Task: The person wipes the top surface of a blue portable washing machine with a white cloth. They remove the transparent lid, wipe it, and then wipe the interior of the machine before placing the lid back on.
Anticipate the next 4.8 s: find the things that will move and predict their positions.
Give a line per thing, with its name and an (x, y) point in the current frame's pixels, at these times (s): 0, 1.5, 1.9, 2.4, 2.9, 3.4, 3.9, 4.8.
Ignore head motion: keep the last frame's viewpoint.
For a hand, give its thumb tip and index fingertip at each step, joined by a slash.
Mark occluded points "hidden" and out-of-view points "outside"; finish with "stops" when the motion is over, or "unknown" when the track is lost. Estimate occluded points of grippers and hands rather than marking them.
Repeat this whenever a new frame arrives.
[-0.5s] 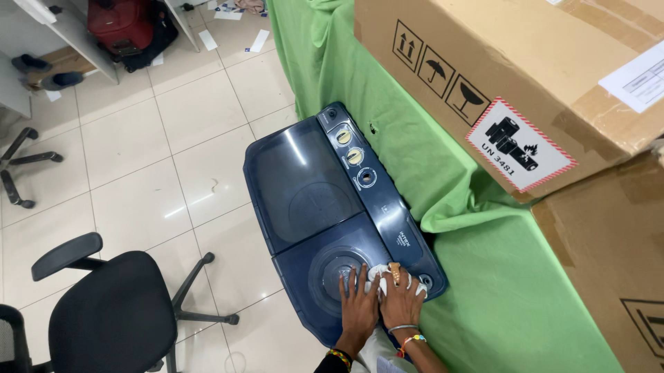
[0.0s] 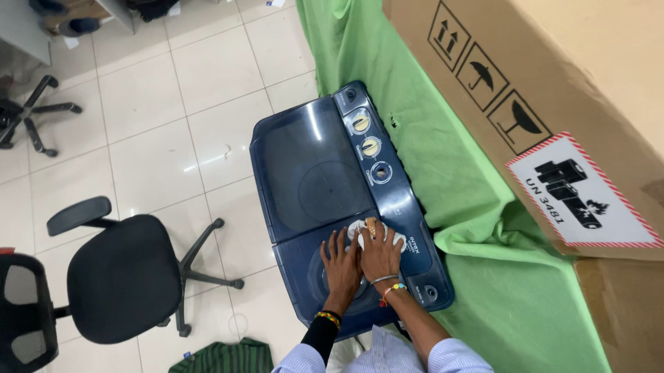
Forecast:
white cloth: (371, 234) (317, 210) (322, 233) (302, 253) (295, 227) (307, 197) (306, 162) (287, 203)
left hand: (360, 252)/(356, 230) (301, 234)/(286, 218) (304, 241)/(287, 221) (284, 270)/(287, 238) (266, 239)/(272, 227) (255, 200)/(255, 197) (284, 139)/(286, 106) (299, 133)/(312, 107)
right hand: (364, 246)/(366, 229) (308, 219)/(313, 206) (314, 242)/(320, 228) (292, 256)/(306, 248) (285, 227)/(300, 223) (300, 192)/(314, 193) (299, 156)/(312, 160) (288, 198)/(293, 212)

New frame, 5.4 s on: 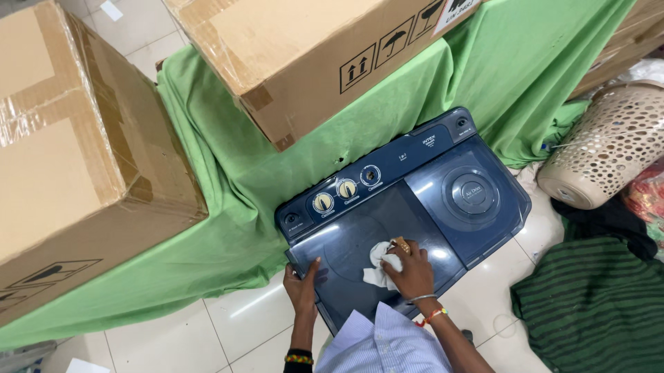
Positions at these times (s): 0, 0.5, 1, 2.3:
white cloth: (382, 264) (445, 298) (401, 275) (428, 270)
transparent dark blue wash tub lid: (368, 256) (370, 290) (340, 293) (352, 286)
left hand: (319, 261)/(308, 258) (361, 323)/(341, 311) (358, 318)/(339, 312) (377, 307)/(344, 296)
right hand: (383, 265)/(390, 252) (449, 292)/(473, 258) (398, 270)/(408, 246) (423, 252)/(422, 240)

